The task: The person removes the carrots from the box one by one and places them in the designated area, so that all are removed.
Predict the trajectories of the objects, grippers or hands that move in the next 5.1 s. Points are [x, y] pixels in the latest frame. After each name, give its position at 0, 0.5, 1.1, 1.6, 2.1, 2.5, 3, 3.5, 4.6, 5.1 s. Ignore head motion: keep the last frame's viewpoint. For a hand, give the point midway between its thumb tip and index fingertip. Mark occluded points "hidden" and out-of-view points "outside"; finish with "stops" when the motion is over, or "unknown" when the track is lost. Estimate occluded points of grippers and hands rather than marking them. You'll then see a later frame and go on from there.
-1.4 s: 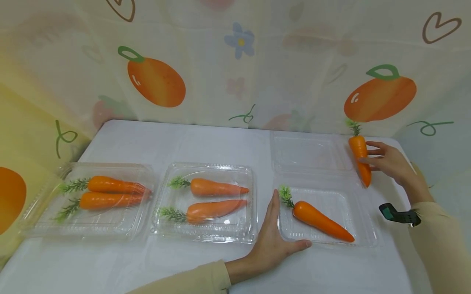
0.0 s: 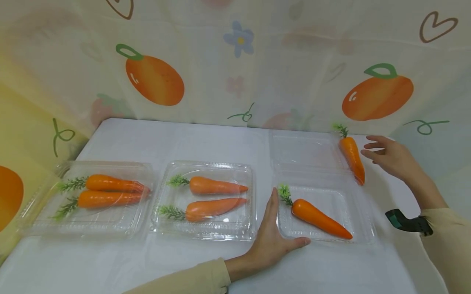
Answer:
orange toy carrot with green leaves: [319, 219] [319, 219] [319, 219] [319, 219] [319, 219] [319, 219] [319, 219] [318, 217] [323, 204] [325, 202]
right hand: [355, 145] [345, 151] [336, 162] [325, 174] [319, 183] [310, 199] [303, 210] [300, 212] [308, 196] [312, 188]

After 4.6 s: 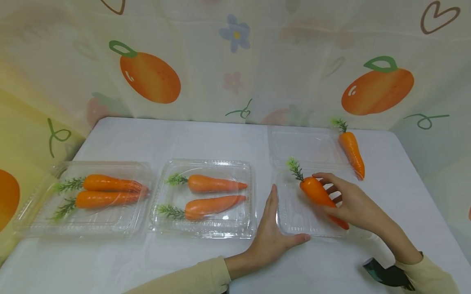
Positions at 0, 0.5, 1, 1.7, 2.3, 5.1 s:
orange toy carrot with green leaves: [322, 200] [324, 199] [336, 191] [353, 174] [365, 162] [364, 152]
right hand: [308, 193] [312, 185] [324, 176] [346, 159] [355, 149] [358, 142]

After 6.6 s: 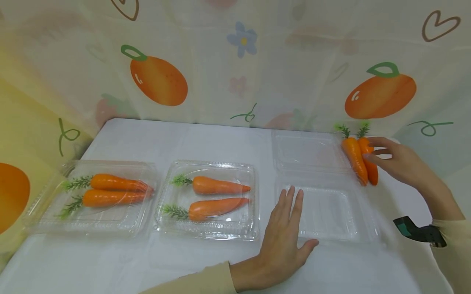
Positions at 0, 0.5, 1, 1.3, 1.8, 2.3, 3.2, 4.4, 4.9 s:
left hand: [302, 215] [301, 216] [284, 225] [277, 219] [230, 189] [198, 180] [165, 186] [174, 200] [173, 203]
right hand: [355, 150] [343, 155] [322, 164] [311, 165] [291, 166] [280, 169] [255, 178] [238, 202] [238, 205]

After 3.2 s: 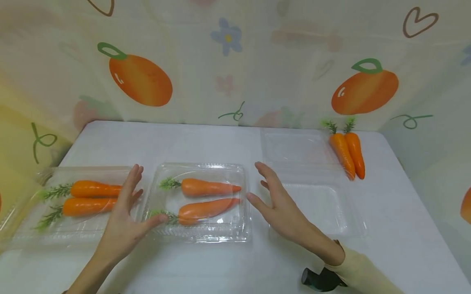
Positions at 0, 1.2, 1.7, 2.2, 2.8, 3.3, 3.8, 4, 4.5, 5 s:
left hand: [151, 191] [162, 205] [161, 208] [162, 214] [163, 214] [159, 211] [153, 214] [151, 213] [153, 210] [150, 208]
right hand: [245, 179] [228, 203] [229, 207] [227, 215] [227, 215] [227, 214] [228, 213] [230, 213] [236, 212] [238, 209]

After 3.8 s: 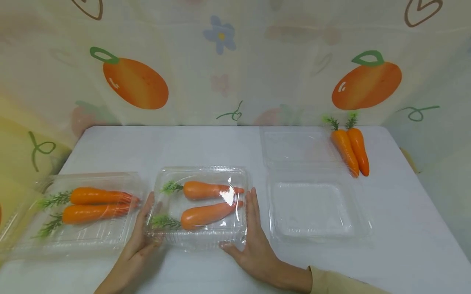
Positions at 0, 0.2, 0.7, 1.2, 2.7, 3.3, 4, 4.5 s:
clear plastic clamshell box: [198, 207] [199, 207] [200, 206] [198, 205] [199, 203] [200, 200] [199, 198] [199, 195]
left hand: [151, 219] [150, 218] [152, 214] [148, 213] [156, 208] [161, 215] stops
right hand: [227, 216] [230, 216] [235, 215] [238, 212] [233, 200] [236, 184] [240, 167] [241, 156]

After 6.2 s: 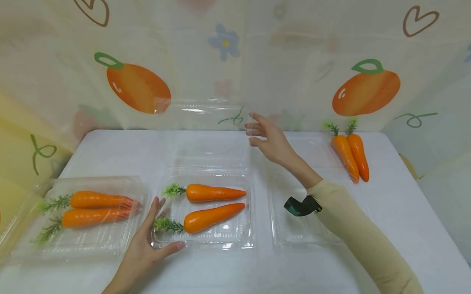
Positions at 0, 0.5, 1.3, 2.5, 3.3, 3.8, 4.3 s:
right hand: [243, 127] [242, 128] [243, 134] [242, 143] [222, 138] [206, 163] [200, 178]

